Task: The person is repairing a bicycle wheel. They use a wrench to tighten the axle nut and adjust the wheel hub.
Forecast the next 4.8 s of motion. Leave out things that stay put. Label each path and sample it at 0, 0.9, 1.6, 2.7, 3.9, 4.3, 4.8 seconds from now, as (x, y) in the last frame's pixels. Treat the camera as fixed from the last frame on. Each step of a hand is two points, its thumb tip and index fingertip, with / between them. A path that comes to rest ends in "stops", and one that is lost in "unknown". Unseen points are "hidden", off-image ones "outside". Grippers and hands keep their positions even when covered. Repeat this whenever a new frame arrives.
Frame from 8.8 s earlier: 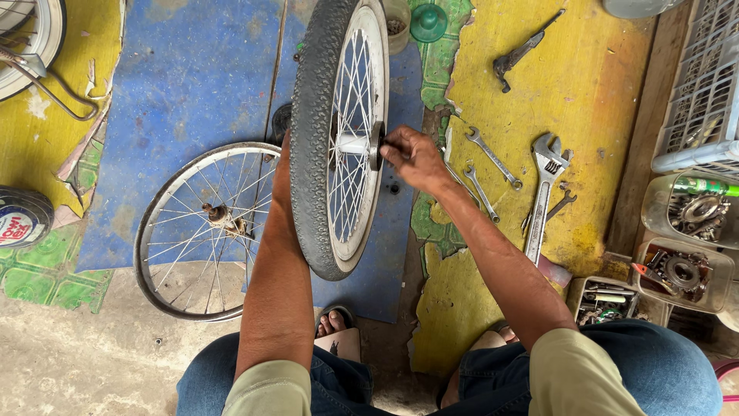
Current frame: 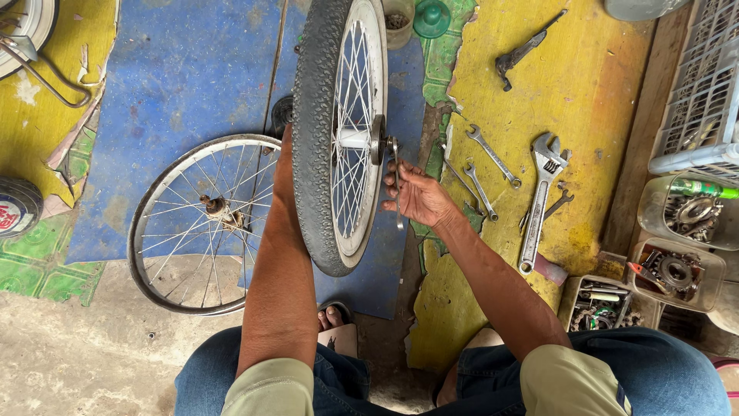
bicycle wheel with grey tire: hidden (337, 137) (334, 139) (353, 134) stops
silver combination wrench: (397, 185) (381, 179) (390, 161) (474, 148) (492, 194) stops
right hand: (399, 164)/(392, 167) (394, 159)/(385, 161) (388, 159)/(378, 163) (460, 147)/(460, 151) (387, 134)/(392, 141) (384, 151)/(388, 146) (454, 156)/(466, 145)

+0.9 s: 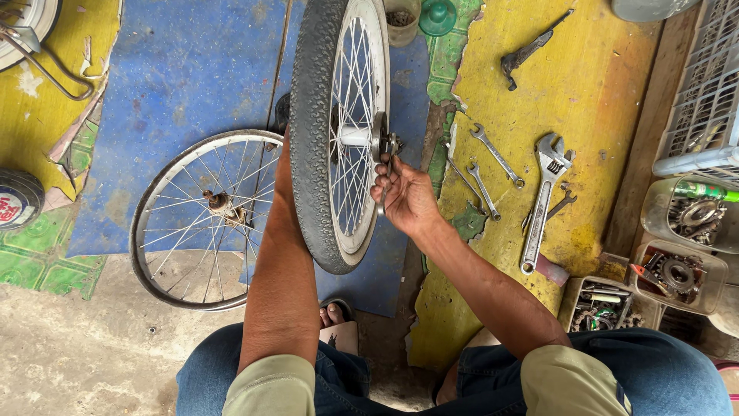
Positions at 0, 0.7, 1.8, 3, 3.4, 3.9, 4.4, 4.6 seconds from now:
bicycle wheel with grey tire: (341, 134) (339, 136) (357, 131) (358, 129) (352, 129) (354, 129) (347, 130) (348, 128)
silver combination wrench: (386, 177) (395, 158) (479, 147) (496, 193) (496, 193) (496, 193) (497, 194) (478, 155)
left hand: (291, 123)/(319, 112) (290, 123)/(318, 115) (318, 113)/(338, 115) (329, 114)/(340, 122) (303, 118)/(337, 116) (307, 112)/(337, 113) (302, 112)/(333, 111) (301, 111)/(334, 110)
right hand: (398, 156)/(388, 159) (392, 157)/(382, 161) (464, 146)/(464, 150) (391, 132)/(396, 138) (388, 149)/(392, 143) (458, 154)/(470, 144) (478, 177)/(486, 175) (460, 149)/(458, 139)

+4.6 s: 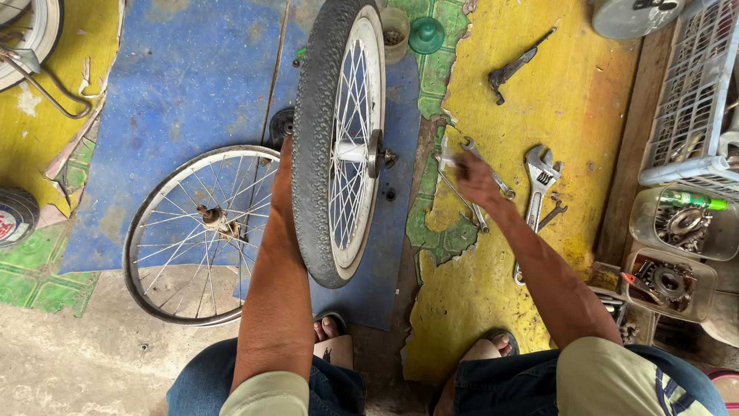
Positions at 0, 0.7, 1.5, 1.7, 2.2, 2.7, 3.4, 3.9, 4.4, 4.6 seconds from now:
silver combination wrench: (464, 169) (386, 196) (394, 174) (400, 163) (395, 192) (379, 195) (379, 188) (392, 185) (387, 181) (386, 191)
left hand: (293, 129)/(325, 127) (293, 138)/(327, 136) (289, 140)/(320, 131) (293, 137)/(323, 132) (289, 140)/(318, 131) (291, 145)/(313, 135) (322, 131)/(331, 128) (327, 117)/(334, 115) (328, 119)/(333, 116) (314, 130)/(328, 128)
right hand: (448, 163)/(447, 154) (391, 168)/(387, 178) (385, 166)/(375, 164) (398, 156)/(385, 147) (390, 170)/(383, 175) (387, 167)/(381, 174) (391, 167)/(386, 173) (397, 163)/(392, 169) (392, 153)/(388, 160) (392, 158)/(382, 174)

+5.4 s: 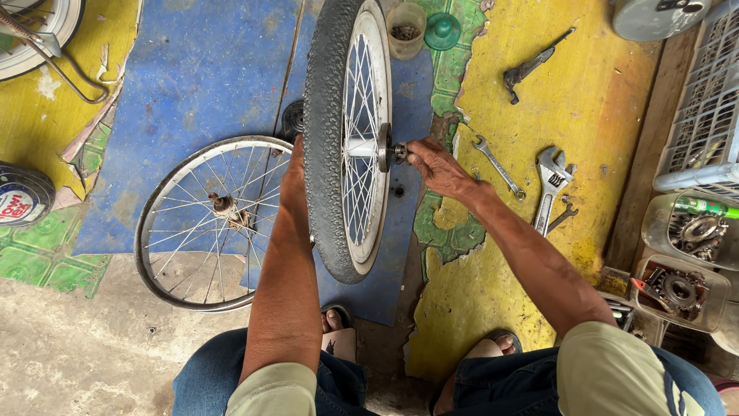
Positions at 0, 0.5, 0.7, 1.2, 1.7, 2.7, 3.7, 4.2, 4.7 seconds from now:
silver combination wrench: (411, 156) (421, 158) (413, 189) (403, 184) (404, 163) (402, 166) (406, 184) (419, 152) (420, 146)
left hand: (301, 140)/(329, 131) (301, 138)/(331, 126) (305, 137)/(331, 124) (312, 132)/(330, 124) (341, 116)/(349, 111) (339, 120)/(347, 117) (308, 139)/(329, 124) (317, 148)/(336, 133) (312, 144)/(334, 132)
right hand: (400, 153)/(394, 146) (409, 155)/(405, 157) (405, 165)/(400, 171) (406, 160)/(400, 165) (409, 148)/(399, 147) (407, 145)/(399, 149) (399, 168)/(388, 168) (422, 153)/(410, 146) (436, 153)/(419, 146)

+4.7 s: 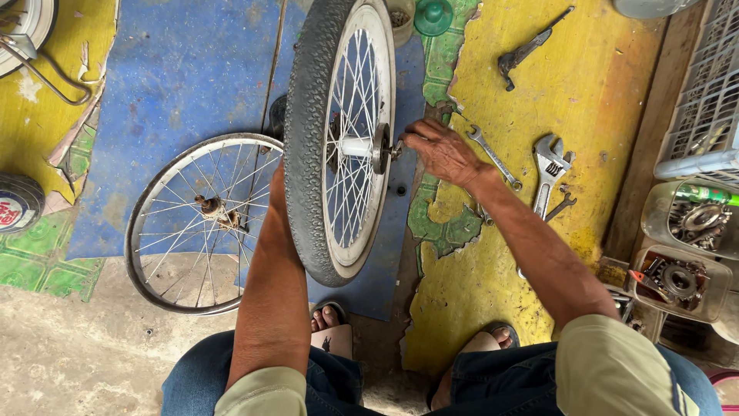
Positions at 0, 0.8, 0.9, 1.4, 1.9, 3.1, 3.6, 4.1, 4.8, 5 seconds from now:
silver combination wrench: (406, 141) (402, 195) (394, 201) (391, 195) (389, 185) (392, 186) (404, 155) (405, 174) (433, 156) (431, 152)
left hand: (296, 143)/(318, 130) (284, 143)/(308, 127) (284, 142)/(307, 124) (290, 140)/(316, 125) (298, 144)/(314, 128) (286, 138)/(310, 123) (287, 137)/(312, 122) (285, 139)/(311, 123) (296, 137)/(319, 126) (307, 127)/(330, 125)
right hand: (423, 147)/(405, 141) (400, 170)/(393, 182) (395, 176)/(389, 186) (392, 168)/(386, 178) (395, 160)/(387, 166) (391, 162)/(381, 169) (390, 154)/(383, 146) (399, 162)/(389, 164) (420, 161)/(421, 163) (418, 159)/(423, 164)

